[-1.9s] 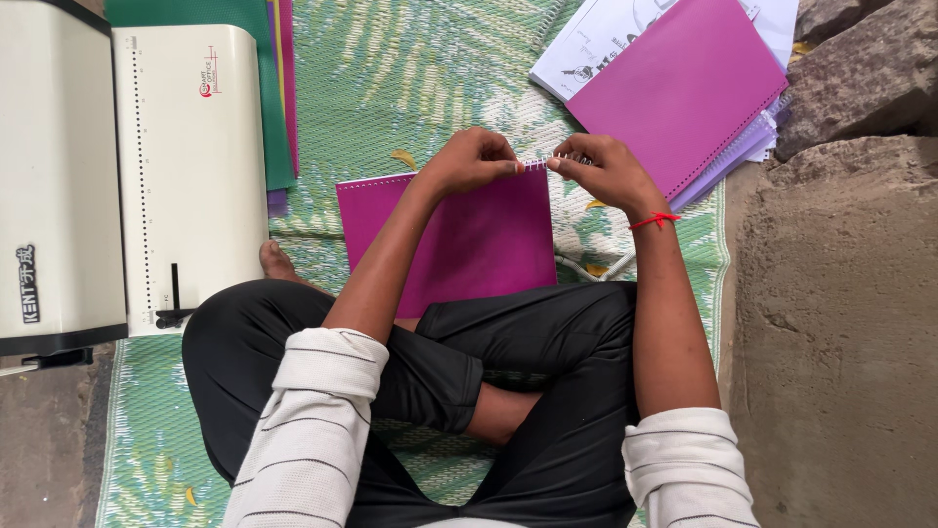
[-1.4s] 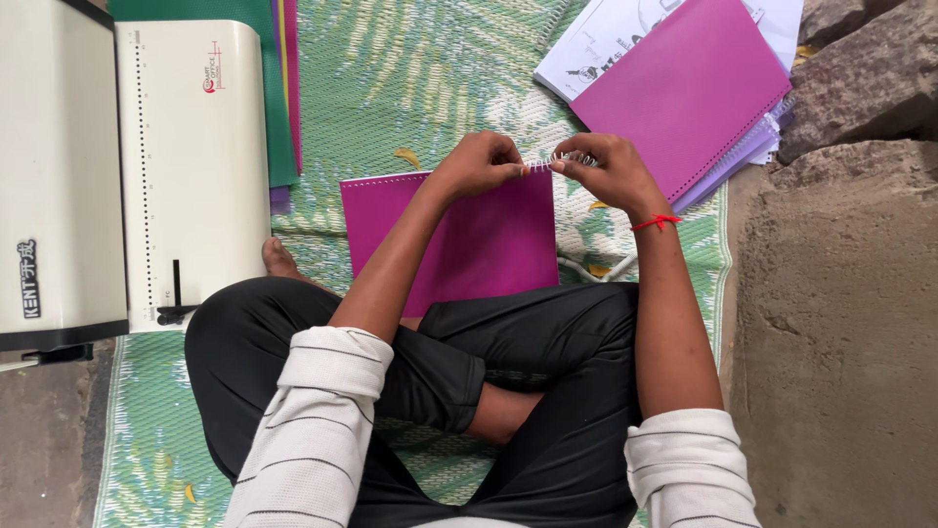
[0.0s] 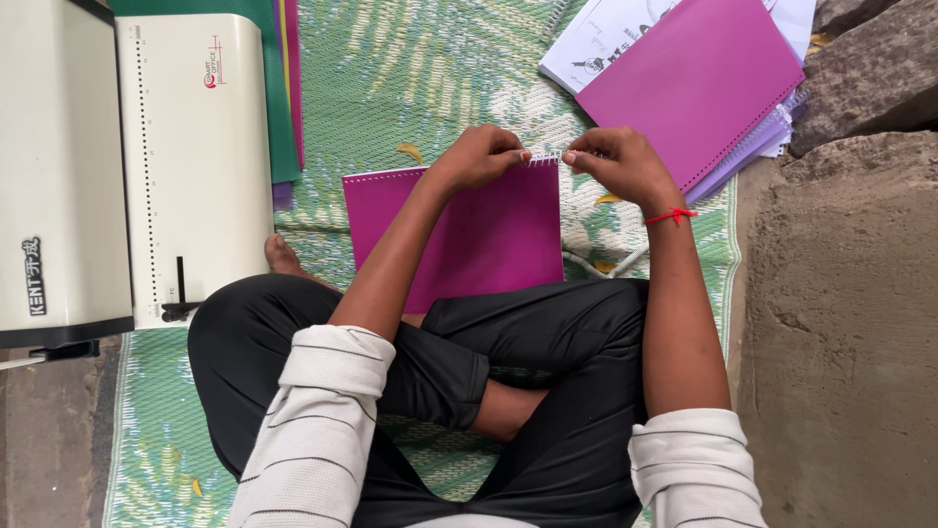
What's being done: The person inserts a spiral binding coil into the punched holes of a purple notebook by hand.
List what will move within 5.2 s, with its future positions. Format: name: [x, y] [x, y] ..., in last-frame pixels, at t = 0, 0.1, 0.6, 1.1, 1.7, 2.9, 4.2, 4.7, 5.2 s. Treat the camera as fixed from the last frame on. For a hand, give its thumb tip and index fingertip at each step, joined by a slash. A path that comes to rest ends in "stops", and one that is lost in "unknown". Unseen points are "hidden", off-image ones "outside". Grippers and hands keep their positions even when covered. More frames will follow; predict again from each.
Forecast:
left hand: [525, 160]/[519, 161] [524, 159]/[524, 156] [528, 153]/[516, 160] [518, 156]/[527, 151] [520, 165]/[526, 152] [531, 140]/[525, 134] [511, 153]/[526, 140] [516, 154]/[526, 138] [518, 164]/[525, 142]

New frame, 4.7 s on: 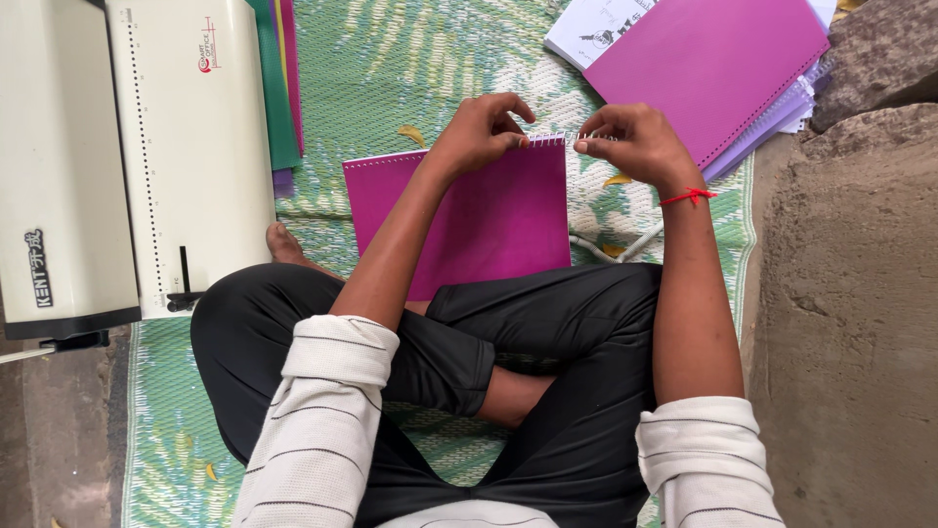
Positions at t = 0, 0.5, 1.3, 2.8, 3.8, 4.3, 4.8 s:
left hand: [519, 138]/[529, 120] [521, 148]/[528, 124] [527, 127]/[506, 141] [527, 133]/[513, 136] [515, 129]/[513, 115] stops
right hand: [578, 148]/[586, 137] [578, 148]/[587, 129] [584, 132]/[588, 131] [579, 137]/[590, 134] [578, 133]/[586, 127] [581, 128]/[587, 143] [573, 149]/[588, 136]

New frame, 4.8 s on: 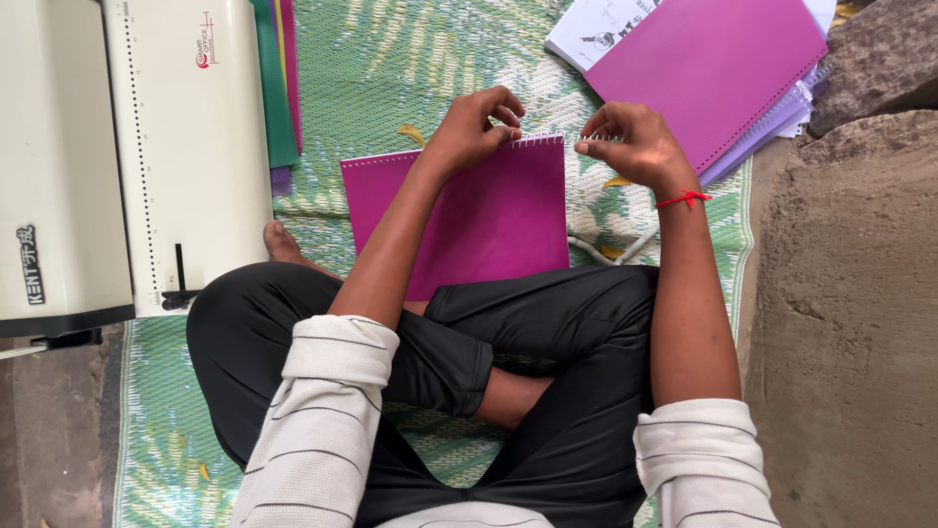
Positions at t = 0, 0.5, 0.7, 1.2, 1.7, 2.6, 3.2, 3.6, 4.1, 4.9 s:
left hand: [513, 131]/[517, 111] [520, 134]/[517, 116] [520, 146]/[517, 115] [512, 149]/[518, 118] [509, 138]/[517, 122] [527, 110]/[501, 141] [526, 107]/[503, 136] [526, 130]/[495, 143] [506, 133]/[512, 129] [507, 139]/[511, 124]
right hand: [576, 149]/[591, 135] [578, 142]/[594, 132] [579, 143]/[595, 132] [578, 143]/[593, 130] [581, 133]/[587, 129] [576, 155]/[592, 131] [579, 128]/[583, 151] [575, 142]/[586, 134] [575, 142]/[584, 136] [574, 154]/[589, 133]

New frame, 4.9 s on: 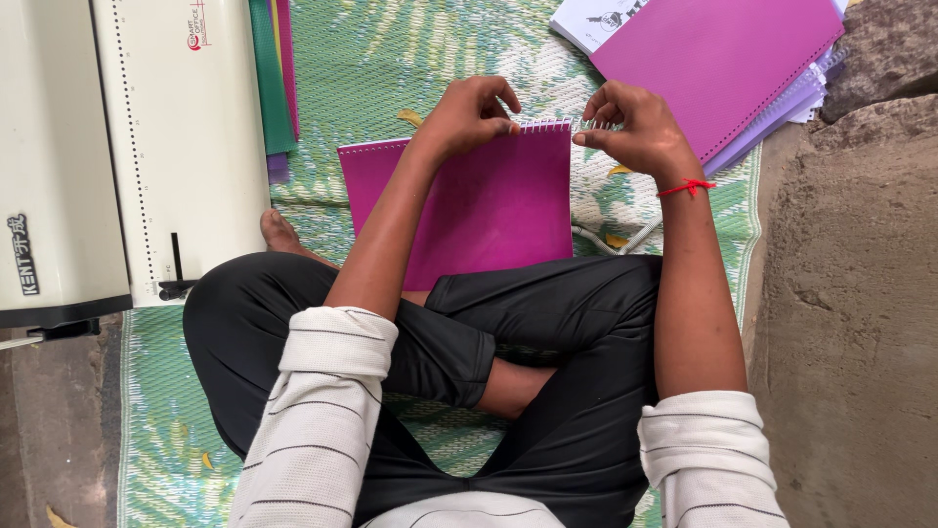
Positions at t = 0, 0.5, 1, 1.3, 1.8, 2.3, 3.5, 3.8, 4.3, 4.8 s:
left hand: [509, 125]/[513, 108] [518, 114]/[513, 106] [511, 106]/[513, 106] [514, 114]/[514, 106] [498, 126]/[510, 110] [502, 131]/[501, 112] [506, 114]/[507, 104] [492, 114]/[505, 106] [499, 115]/[506, 113] [502, 117]/[506, 114]
right hand: [578, 140]/[593, 118] [583, 113]/[585, 122] [579, 137]/[593, 117] [582, 149]/[598, 123] [581, 146]/[595, 119] [573, 133]/[575, 118] [573, 111]/[579, 114] [567, 114]/[583, 116] [570, 115]/[589, 118] [563, 129]/[588, 109]

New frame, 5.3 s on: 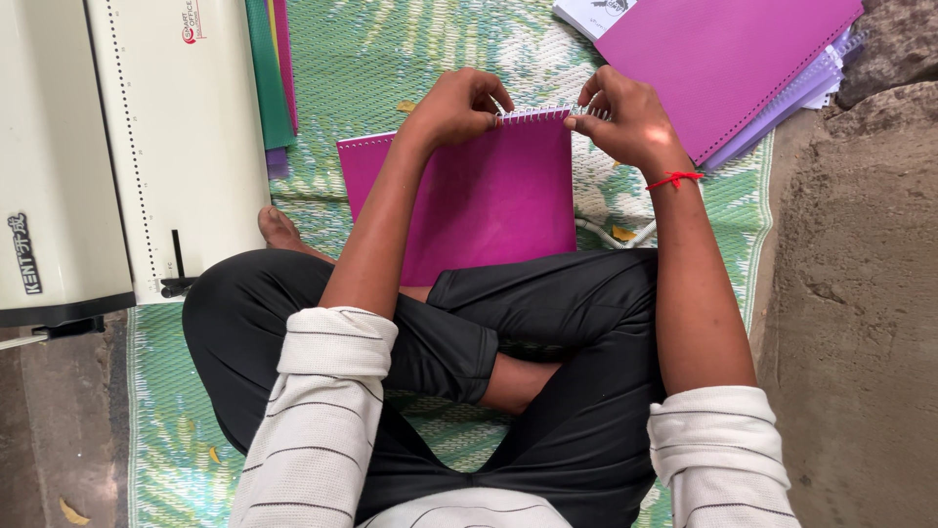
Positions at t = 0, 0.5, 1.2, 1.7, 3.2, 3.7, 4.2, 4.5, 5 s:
white spiral binding coil: [563, 114] [566, 121] [565, 136] [569, 120] [573, 126] [572, 122] stops
left hand: [492, 122]/[508, 105] [497, 136]/[499, 117] [510, 135]/[499, 138] [520, 124]/[499, 128] [497, 126]/[503, 122] [515, 126]/[501, 123] [508, 129]/[498, 108] [517, 117]/[500, 121] [519, 130]/[504, 115]
right hand: [567, 123]/[591, 103] [567, 136]/[587, 110] [568, 143]/[575, 134] [577, 117]/[580, 118] [578, 126]/[585, 113] [579, 123]/[586, 110] [579, 133]/[583, 103] [583, 100]/[589, 129] [579, 134]/[594, 111]

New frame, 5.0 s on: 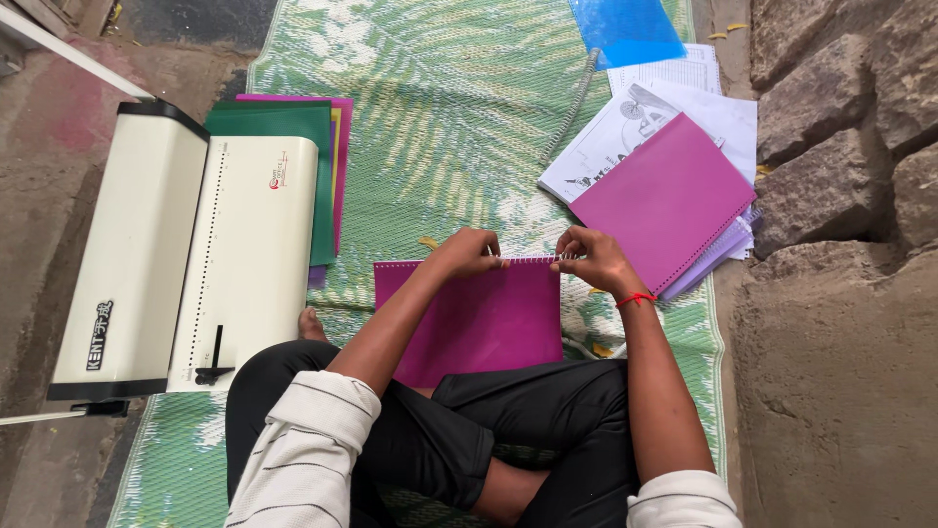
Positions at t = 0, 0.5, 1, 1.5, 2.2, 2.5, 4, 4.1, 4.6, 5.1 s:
left hand: [505, 265]/[494, 255] [492, 263]/[493, 254] [495, 258]/[495, 256] [505, 256]/[489, 258] [494, 258]/[486, 257] [483, 259]/[488, 255] [489, 264]/[483, 255] [490, 267]/[482, 255] [488, 259]/[481, 258] [489, 251]/[467, 260]
right hand: [552, 269]/[562, 253] [554, 249]/[565, 268] [555, 248]/[562, 265] [556, 245]/[561, 260] [554, 248]/[568, 270] [552, 252]/[566, 267] [558, 256]/[559, 248] [559, 243]/[561, 247] [556, 266]/[561, 257] [560, 252]/[564, 262]

